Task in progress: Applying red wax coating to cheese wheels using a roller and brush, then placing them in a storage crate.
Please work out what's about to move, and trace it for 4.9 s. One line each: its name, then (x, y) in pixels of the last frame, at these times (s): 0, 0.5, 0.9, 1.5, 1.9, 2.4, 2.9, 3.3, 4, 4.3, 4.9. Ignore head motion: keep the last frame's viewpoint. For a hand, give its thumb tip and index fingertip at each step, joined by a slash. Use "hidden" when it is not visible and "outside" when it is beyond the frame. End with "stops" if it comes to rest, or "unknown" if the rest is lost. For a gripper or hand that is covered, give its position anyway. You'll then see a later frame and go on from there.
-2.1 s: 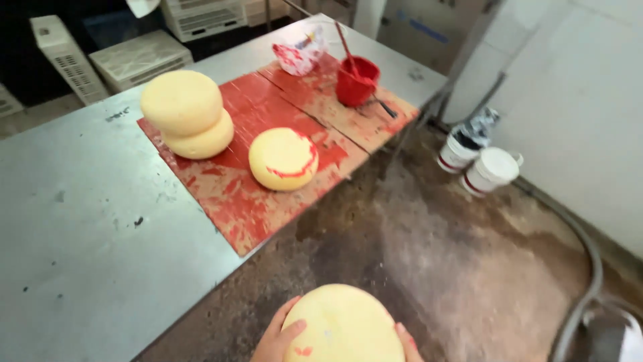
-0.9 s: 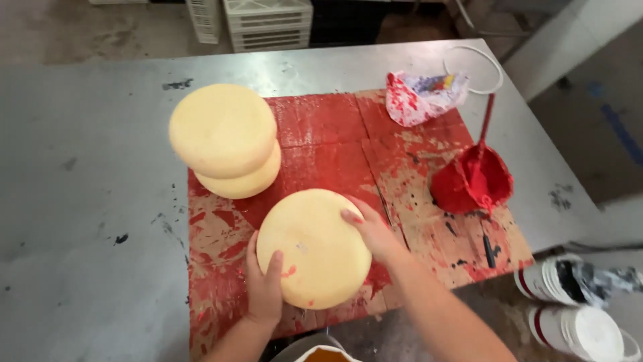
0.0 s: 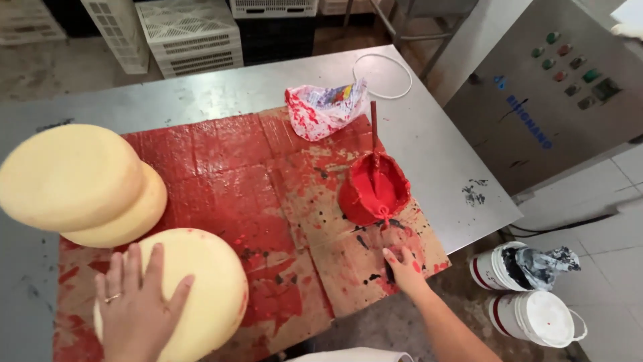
cheese wheel: (176, 295) (179, 296) (183, 297) (185, 299) (185, 299) (187, 299) (185, 299) (186, 300) (192, 295) (185, 297) (180, 300)
small paint roller with black handle: (383, 215) (377, 207) (372, 187) (373, 185) (384, 180) (384, 182) (389, 176) (397, 183) (361, 190) (250, 230) (204, 266)
left hand: (187, 282)/(157, 248) (187, 284)/(157, 253) (188, 286)/(157, 253) (186, 287)/(156, 255) (188, 285)/(157, 255) (188, 286)/(157, 256) (189, 284)/(159, 255) (188, 286)/(158, 257) (157, 289)/(120, 274) (123, 332)/(95, 321) outside
right hand: (386, 249)/(389, 254) (405, 226)/(405, 228) (397, 178)/(394, 182) (393, 175)/(393, 177) (418, 198)/(416, 198) (413, 201)/(412, 202) (418, 200)/(416, 199) (420, 213)/(416, 214) (386, 226)/(378, 228) (297, 261)/(290, 251) (251, 293)/(246, 281)

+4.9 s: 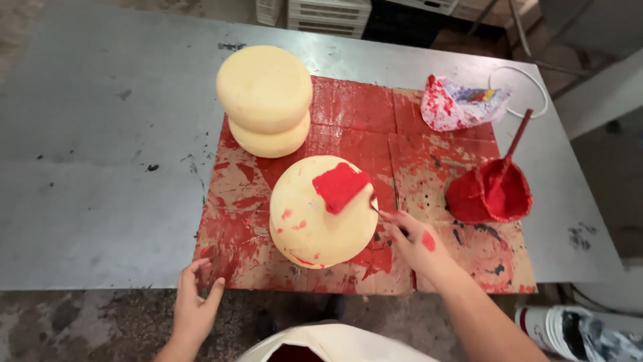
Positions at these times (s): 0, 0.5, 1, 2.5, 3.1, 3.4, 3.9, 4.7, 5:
small paint roller with black handle: (349, 192) (352, 175) (372, 190) (361, 184) (365, 182) (370, 196) (374, 208) (363, 182) (361, 242)
left hand: (219, 278)/(207, 261) (250, 248)/(240, 221) (299, 252)/(264, 193) (301, 267)/(265, 200) (316, 264)/(269, 207) (320, 261)/(269, 208) (332, 261)/(274, 222) stops
right hand: (389, 226)/(381, 217) (392, 206)/(382, 200) (405, 220)/(395, 216) (383, 223)/(376, 223) (394, 218)/(383, 212) (402, 232)/(393, 217) (408, 242)/(399, 229) (381, 223)/(375, 224) (391, 276)/(383, 275)

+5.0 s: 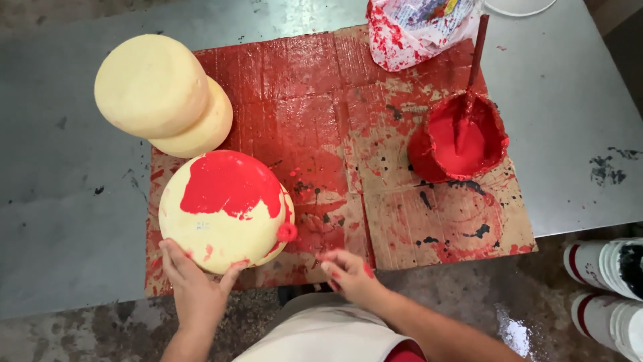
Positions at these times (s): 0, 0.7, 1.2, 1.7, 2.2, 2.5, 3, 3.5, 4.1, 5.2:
small paint roller with black handle: (287, 232) (268, 169) (246, 171) (282, 196) (299, 207) (271, 168) (293, 190) (294, 222) (291, 194) (306, 206)
left hand: (242, 265)/(166, 241) (254, 272)/(178, 253) (251, 283)/(189, 256) (245, 288)/(191, 254) (196, 259)/(170, 238) (196, 258)/(184, 236) (195, 258)/(187, 237) (202, 260)/(189, 236) (217, 263)/(195, 245) (217, 264)/(194, 249)
right hand: (324, 265)/(318, 263) (311, 209)/(305, 193) (314, 207)/(288, 180) (342, 224)/(323, 202) (328, 244)/(322, 240) (311, 204)/(305, 191) (318, 233)/(314, 228) (323, 259)/(315, 253) (322, 230)/(317, 216) (340, 238)/(335, 230)

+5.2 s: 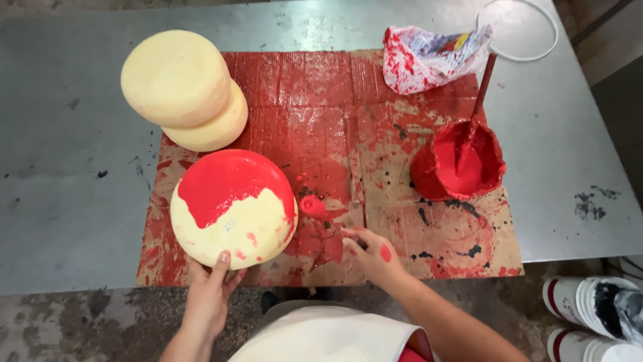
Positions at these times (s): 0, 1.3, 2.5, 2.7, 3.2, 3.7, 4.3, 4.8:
small paint roller with black handle: (313, 208) (295, 194) (251, 185) (279, 215) (287, 210) (298, 189) (294, 191) (287, 177)
left hand: (226, 253)/(202, 238) (206, 263)/(197, 244) (179, 220)/(182, 209) (176, 217)/(183, 207) (178, 219)/(188, 208) (179, 223)/(195, 210) (184, 231)/(201, 218) (186, 235)/(199, 220)
right hand: (344, 242)/(339, 234) (338, 228)/(328, 208) (290, 224)/(273, 192) (322, 264)/(310, 233) (311, 259)/(311, 238) (312, 238)/(308, 227) (312, 238)/(309, 224) (314, 221)/(308, 208)

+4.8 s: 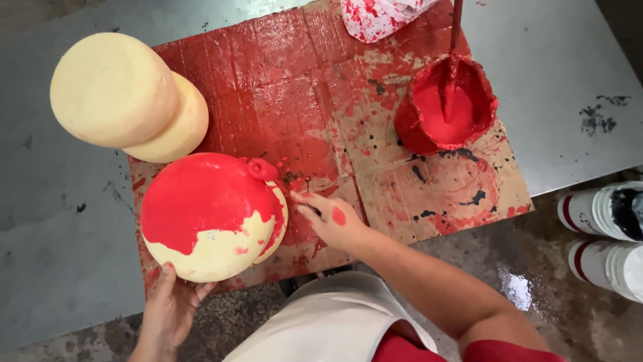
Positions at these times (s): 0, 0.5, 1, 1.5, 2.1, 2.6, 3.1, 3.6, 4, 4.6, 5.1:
small paint roller with black handle: (263, 170) (300, 185) (285, 184) (269, 162) (211, 189) (205, 198) (272, 213) (306, 198) (320, 192) (316, 192) (324, 195)
left hand: (170, 260)/(183, 238) (171, 258)/(183, 237) (169, 258)/(183, 238) (170, 262)/(186, 242) (165, 258)/(169, 247) (163, 259)/(167, 246) (161, 267)/(173, 240) (163, 268)/(173, 239) (161, 268)/(173, 240) (158, 268)/(172, 242) (159, 264)/(151, 243)
right hand: (303, 210)/(294, 196) (338, 210)/(329, 201) (323, 209)/(312, 196) (322, 185)/(320, 175) (269, 196)/(235, 187) (274, 207)/(231, 197) (323, 243)/(313, 219) (346, 244)/(349, 228) (352, 239)/(348, 242) (351, 239)/(347, 240) (356, 242)/(351, 243)

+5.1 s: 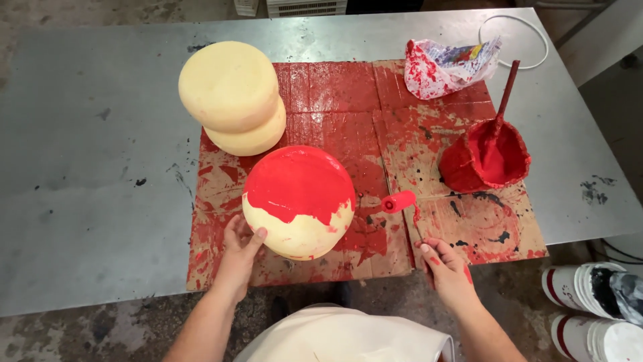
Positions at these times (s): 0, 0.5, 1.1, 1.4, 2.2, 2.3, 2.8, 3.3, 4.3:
small paint roller with black handle: (399, 201) (403, 202) (358, 206) (350, 201) (345, 207) (345, 203) (347, 199) (352, 184) (347, 183)
left hand: (263, 228)/(242, 214) (235, 221)/(250, 211) (260, 215)/(249, 210) (261, 213)/(253, 209) (264, 213)/(253, 209) (263, 212)/(253, 208) (262, 218)/(258, 209) (257, 219)/(261, 209) (283, 228)/(279, 214)
right hand: (425, 244)/(417, 246) (428, 246)/(420, 247) (383, 246)/(383, 233) (393, 238)/(380, 218) (406, 236)/(379, 212) (401, 231)/(381, 209) (387, 232)/(378, 216) (370, 229)/(364, 222) (373, 222)/(365, 210)

